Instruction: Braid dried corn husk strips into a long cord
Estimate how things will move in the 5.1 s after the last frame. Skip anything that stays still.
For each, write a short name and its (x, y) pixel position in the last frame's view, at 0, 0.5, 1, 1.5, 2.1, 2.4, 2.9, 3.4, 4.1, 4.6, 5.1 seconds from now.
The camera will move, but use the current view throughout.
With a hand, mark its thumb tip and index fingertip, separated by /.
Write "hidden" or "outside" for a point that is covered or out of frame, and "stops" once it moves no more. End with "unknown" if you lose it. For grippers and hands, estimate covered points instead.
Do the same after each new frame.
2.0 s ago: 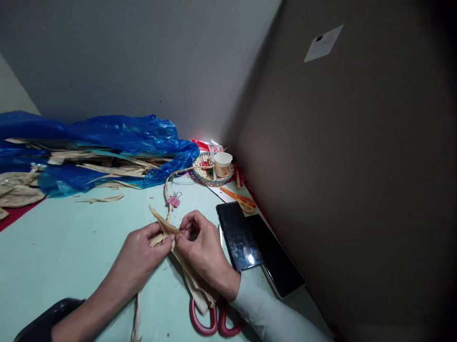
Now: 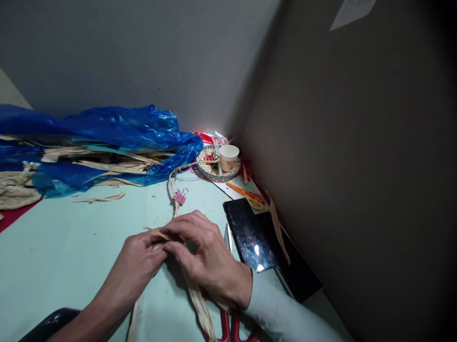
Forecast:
braided corn husk cord: (174, 217) (176, 219) (174, 224) (176, 227) (173, 228) (173, 229) (176, 232) (176, 227) (175, 226) (170, 232) (169, 233)
left hand: (180, 245)/(180, 246) (175, 233)/(179, 227) (179, 231)/(174, 218) (179, 233)/(171, 215) (183, 233)/(172, 221) (180, 238)/(172, 234) (179, 241)/(176, 245) (181, 240)/(177, 243) (180, 239)/(175, 246) (178, 239)/(172, 238) (172, 240)/(167, 232)
right hand: (163, 244)/(157, 244) (188, 229)/(188, 235) (185, 236)/(186, 243) (183, 245)/(184, 255) (180, 243)/(184, 238) (183, 245)/(184, 258) (176, 250)/(185, 268) (184, 242)/(184, 246) (182, 264)/(174, 257) (168, 240)/(170, 255) (171, 241)/(174, 264)

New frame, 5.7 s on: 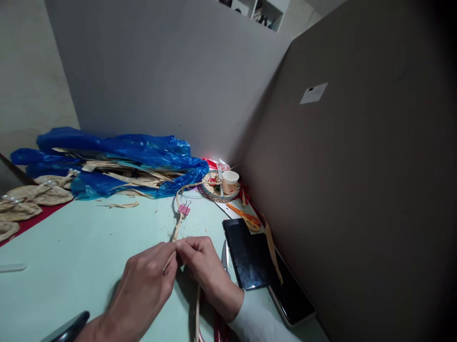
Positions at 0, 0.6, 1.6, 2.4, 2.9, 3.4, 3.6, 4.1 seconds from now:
braided corn husk cord: (176, 232) (177, 234) (179, 241) (179, 234) (176, 238) stops
left hand: (177, 254)/(178, 269) (187, 241)/(178, 248) (181, 251)/(174, 259) (181, 246)/(175, 258) (182, 245)/(178, 248) (180, 249)/(172, 243) stops
right hand: (176, 244)/(182, 264) (172, 245)/(176, 263) (185, 251)/(184, 260) (184, 276)/(175, 272) (172, 248)/(169, 262) (179, 249)/(175, 261) (173, 247)/(177, 257) (179, 251)/(180, 257)

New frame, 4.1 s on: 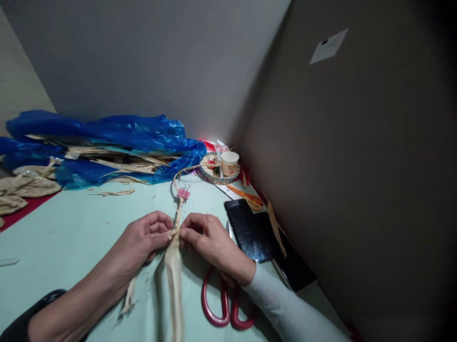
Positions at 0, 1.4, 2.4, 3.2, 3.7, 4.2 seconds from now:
left hand: (179, 232)/(171, 229) (170, 238)/(172, 246) (172, 226)/(172, 227) (187, 229)/(176, 237) (184, 238)/(175, 243) (186, 234)/(176, 242)
right hand: (181, 234)/(182, 239) (175, 235)/(179, 242) (179, 234)/(184, 236) (175, 233)/(182, 238) (188, 239)/(186, 245) (182, 264)/(177, 261)

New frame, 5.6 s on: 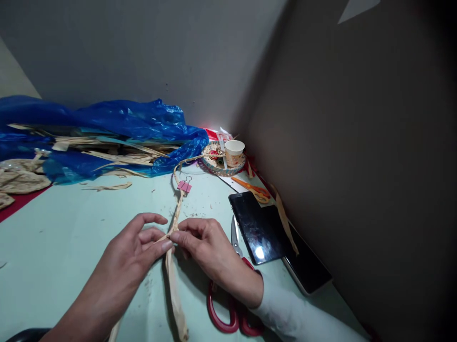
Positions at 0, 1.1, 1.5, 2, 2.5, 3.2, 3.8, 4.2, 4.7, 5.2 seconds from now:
left hand: (178, 232)/(169, 225) (178, 256)/(180, 260) (175, 232)/(170, 233) (181, 240)/(175, 246) (185, 237)/(175, 250) (176, 227)/(164, 250) (183, 242)/(175, 249) (182, 240)/(179, 248) (181, 242)/(177, 242) (181, 242)/(169, 245)
right hand: (171, 233)/(178, 250) (173, 235)/(168, 253) (169, 235)/(168, 255) (175, 240)/(170, 266) (180, 243)/(177, 266) (180, 245)/(180, 266) (184, 251)/(187, 267) (169, 294)/(163, 271) (170, 239)/(172, 250) (173, 241)/(175, 257)

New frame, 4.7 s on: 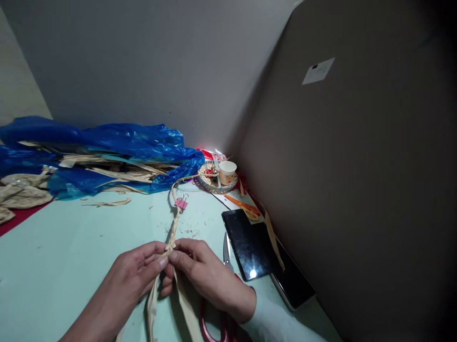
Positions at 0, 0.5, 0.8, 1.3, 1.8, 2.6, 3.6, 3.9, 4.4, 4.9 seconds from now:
left hand: (179, 255)/(174, 257) (178, 256)/(166, 260) (170, 258)/(163, 278) (174, 280)/(176, 291) (170, 282)/(169, 299) (179, 252)/(163, 267) unknown
right hand: (168, 254)/(169, 265) (170, 255)/(171, 272) (172, 256)/(172, 276) (174, 259)/(179, 282) (172, 263)/(174, 283) (169, 266)/(178, 278) (162, 316)/(160, 295) (176, 249)/(179, 262) (171, 262)/(175, 270) (175, 265)/(180, 268)

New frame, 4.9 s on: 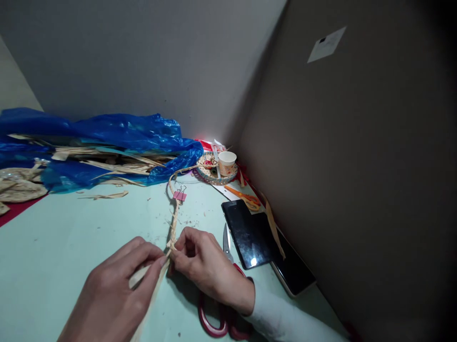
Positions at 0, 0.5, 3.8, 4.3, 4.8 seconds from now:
left hand: (170, 257)/(164, 268) (171, 273)/(172, 292) unknown
right hand: (173, 255)/(178, 258) (166, 254)/(178, 250) (162, 259)/(175, 273) (172, 262)/(171, 289) (167, 296)/(161, 279)

